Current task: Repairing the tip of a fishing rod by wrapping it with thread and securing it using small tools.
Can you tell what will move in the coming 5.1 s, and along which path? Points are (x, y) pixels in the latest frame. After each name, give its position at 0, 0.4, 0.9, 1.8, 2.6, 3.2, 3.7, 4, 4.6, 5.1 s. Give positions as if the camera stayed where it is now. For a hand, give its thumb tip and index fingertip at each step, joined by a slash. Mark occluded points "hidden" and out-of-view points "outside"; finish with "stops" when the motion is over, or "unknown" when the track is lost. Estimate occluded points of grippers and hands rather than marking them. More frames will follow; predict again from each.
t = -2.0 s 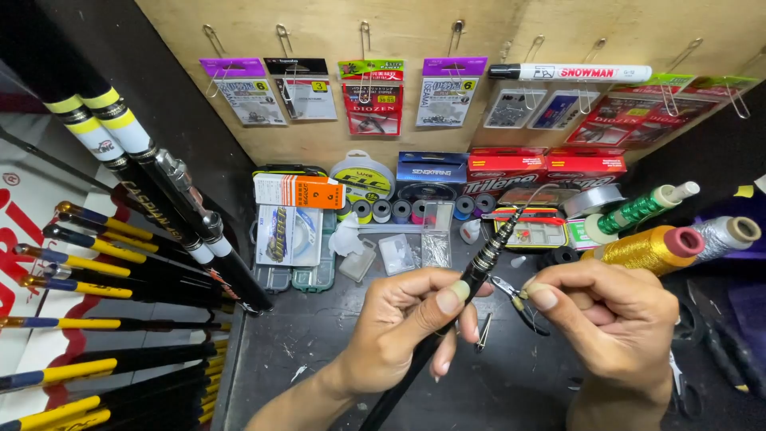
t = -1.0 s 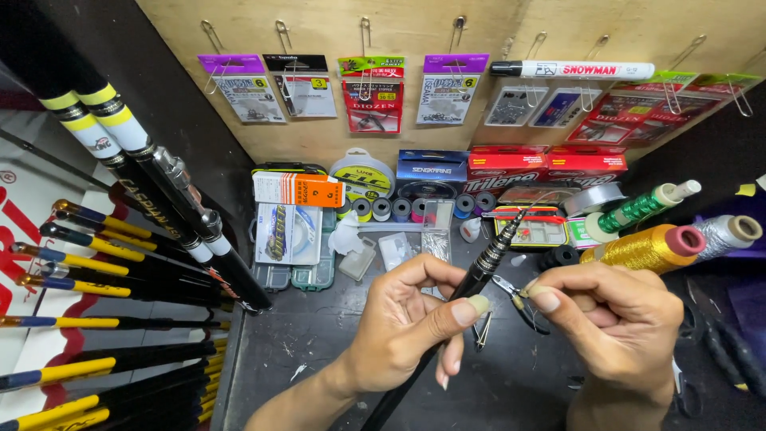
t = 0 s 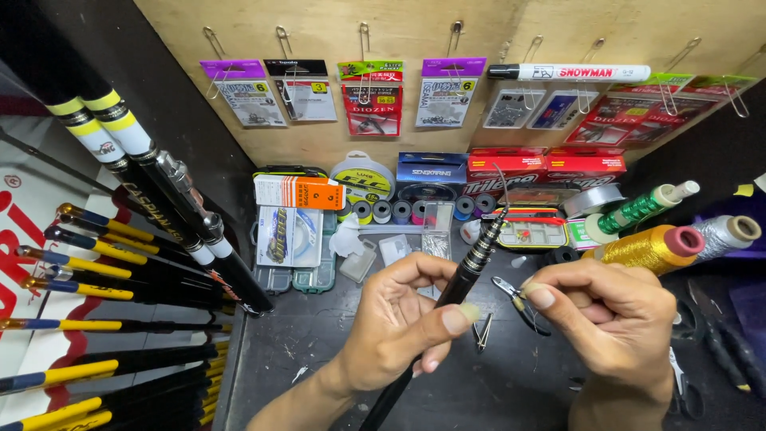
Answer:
black telescopic fishing rod: (436, 318) (446, 324) (444, 322) (455, 323) (439, 315) (428, 328) (425, 339) (422, 340) (418, 316) (423, 311)
metal nail clipper: (482, 333) (482, 333) (482, 333) (482, 333) (482, 333) (482, 333) (497, 331) (526, 283) (480, 301) (471, 295)
left hand: (464, 316)/(462, 283) (458, 295)/(490, 292) (473, 311)/(464, 289) (482, 312)/(495, 298) (479, 298)/(473, 321) (468, 310)/(456, 329) (464, 311)/(456, 322) (456, 305)/(447, 321) (445, 284)/(425, 301) (444, 281)/(428, 292)
right hand: (529, 287)/(531, 289) (528, 289)/(528, 293) (530, 290)/(527, 295) (526, 293)/(525, 298) (503, 292)/(507, 296) (504, 274)/(495, 267) (483, 331)/(496, 335) (530, 285)/(534, 287) (485, 332)/(530, 290) (474, 323)/(518, 287)

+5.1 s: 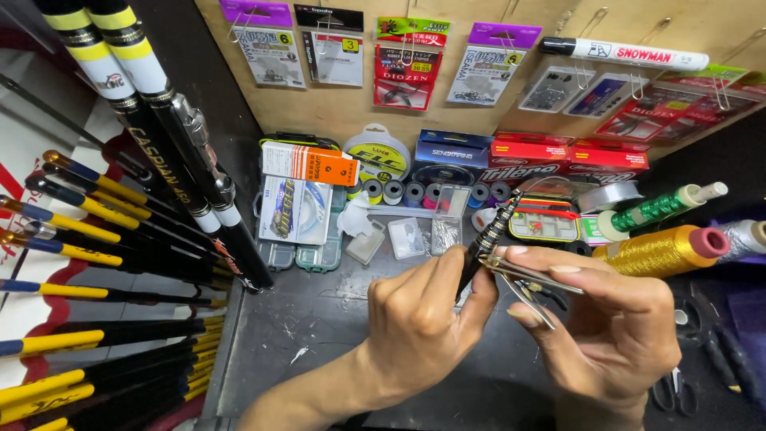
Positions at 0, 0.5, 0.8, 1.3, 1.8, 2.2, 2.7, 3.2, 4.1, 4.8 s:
black telescopic fishing rod: (457, 297) (457, 297) (459, 298) (447, 306) (448, 309) (444, 306) (445, 300) (452, 305) (460, 308) (362, 393)
metal nail clipper: (527, 281) (526, 281) (542, 282) (538, 280) (506, 338) stops
left hand: (483, 266)/(464, 276) (484, 268)/(463, 276) (492, 267)/(466, 280) (484, 274)/(484, 269) (492, 281)/(481, 289) (495, 280)/(492, 300) (499, 271)/(462, 315) (494, 277)/(472, 245) (497, 274)/(490, 255) (392, 352)/(380, 339)
right hand: (515, 312)/(571, 277) (520, 313)/(568, 281) (539, 307)/(596, 284) (527, 301)/(534, 259) (502, 306)/(512, 305) (519, 286)/(499, 226) (531, 274)/(530, 281) (543, 274)/(539, 281) (554, 293)/(554, 302) (624, 420)/(607, 425)

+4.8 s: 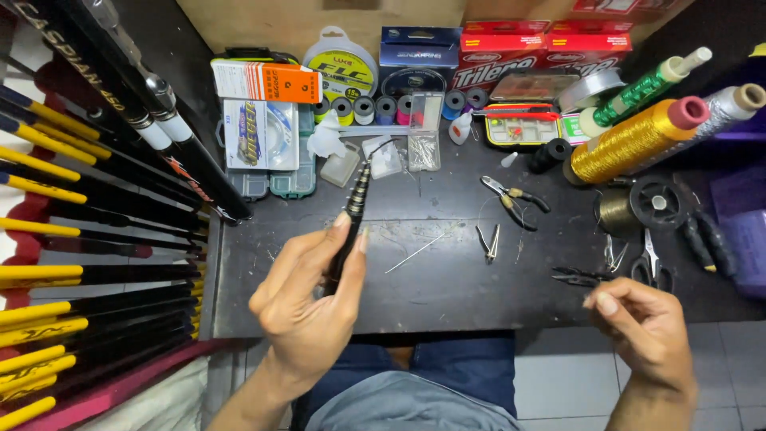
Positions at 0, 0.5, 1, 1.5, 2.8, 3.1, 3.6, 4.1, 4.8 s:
black telescopic fishing rod: (333, 275) (311, 328) (293, 356) (291, 365) (314, 348) (323, 346) (320, 334) (326, 334) (325, 327)
left hand: (361, 238)/(345, 221) (331, 287)/(314, 278) (309, 304)/(289, 298) (308, 319)/(288, 315) (333, 325)/(313, 315) (342, 320)/(324, 309) (337, 312)/(319, 300) (344, 311)/(328, 298) (343, 306)/(326, 293)
right hand: (602, 298)/(587, 307) (661, 383)/(655, 387) (706, 414)/outside (580, 339)/(583, 340) (499, 187)/(495, 177) (496, 202)/(497, 189) (470, 242)/(471, 241) (463, 282)/(463, 278) (522, 206)/(524, 202)

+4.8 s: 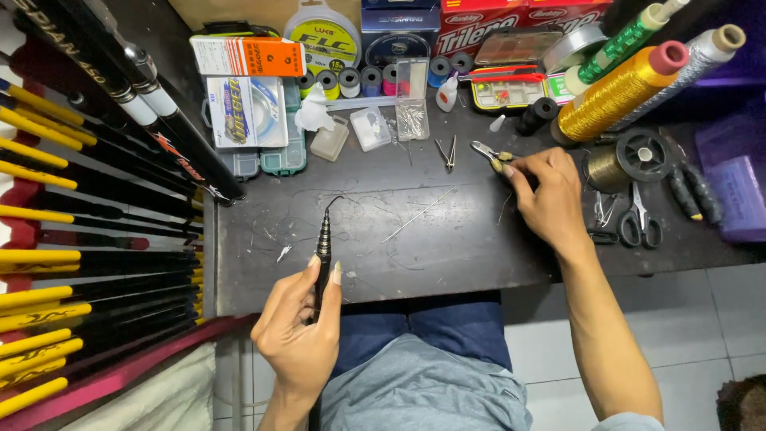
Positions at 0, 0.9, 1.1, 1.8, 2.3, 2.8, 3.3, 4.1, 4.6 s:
black telescopic fishing rod: (320, 295) (325, 287) (322, 286) (261, 296) (262, 300) (277, 303) (282, 301) (289, 295) (282, 299)
thin strand of wrapping thread: (504, 206) (493, 292) (479, 307) (474, 242) (474, 242) (490, 245) (447, 301) (392, 195) hidden
left hand: (337, 274)/(318, 262) (341, 265)/(325, 254) (337, 265)/(320, 252) (274, 267)/(250, 259) (276, 273)/(251, 263) (292, 275)/(267, 265) (298, 277)/(275, 267) (305, 275)/(283, 262) (298, 274)/(275, 264)
right hand: (509, 170)/(511, 166) (405, 372)/(411, 364) (370, 411)/(378, 400) outside outside/(348, 400) (460, 290)/(458, 283) (436, 313)/(458, 320) (402, 202)/(405, 192) (440, 154)/(414, 159)

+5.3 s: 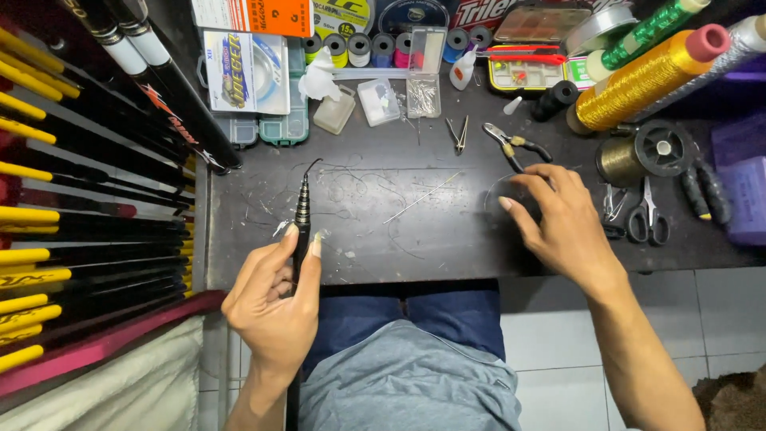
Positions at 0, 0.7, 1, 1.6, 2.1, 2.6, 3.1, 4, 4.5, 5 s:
black telescopic fishing rod: (297, 273) (368, 254) (418, 260) (455, 275) (445, 285) (451, 293) (454, 301) (454, 299) (425, 292) (440, 288)
thin strand of wrapping thread: hidden hidden hidden hidden (494, 255) (500, 269) (506, 283) (533, 251) (510, 243) hidden
left hand: (314, 245)/(294, 230) (398, 219)/(386, 204) (458, 225)/(447, 207) (513, 254)/(492, 225) (541, 310)/(481, 224) (475, 315)/(488, 238) (488, 325)/(494, 243) (492, 262)/(496, 243) (462, 255)/(461, 232) (474, 249)/(477, 228)
right hand: (504, 204)/(513, 181) (498, 171)/(496, 177) (570, 167)/(573, 170) (496, 211)/(492, 192) (526, 254)/(574, 239) (512, 181)/(553, 174) (525, 278)/(579, 259) (566, 244)/(588, 240) (554, 220)/(540, 173) (561, 208)/(567, 193)

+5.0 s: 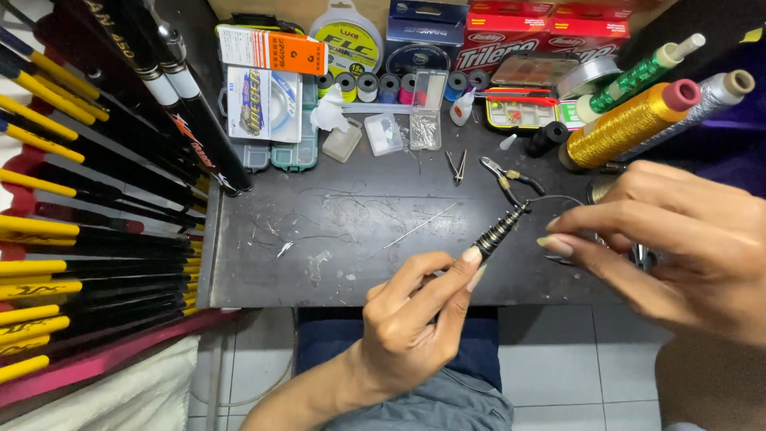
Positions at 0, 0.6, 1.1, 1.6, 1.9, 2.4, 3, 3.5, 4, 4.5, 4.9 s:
black telescopic fishing rod: (438, 309) (466, 301) (455, 298) (450, 297) (450, 294) (413, 291) (405, 288) (412, 288) (411, 296) (415, 282) (413, 299)
left hand: (469, 274)/(472, 254) (492, 280)/(507, 264) (489, 269)/(497, 251) (481, 266)/(487, 249) (482, 266)/(485, 245) (441, 257)/(441, 238) (432, 251)/(431, 232) (430, 258)/(437, 235) (426, 258)/(442, 239) (449, 278)/(425, 254) (440, 266)/(447, 271)
right hand: (548, 238)/(553, 225) (510, 206)/(537, 217) (502, 189)/(521, 197) (503, 169)/(523, 187) (502, 160)/(523, 172) (474, 270)/(447, 236) (482, 260)/(478, 258) (490, 276)/(480, 266) (485, 255)/(470, 241) (485, 254)/(471, 232) (491, 257)/(479, 236)

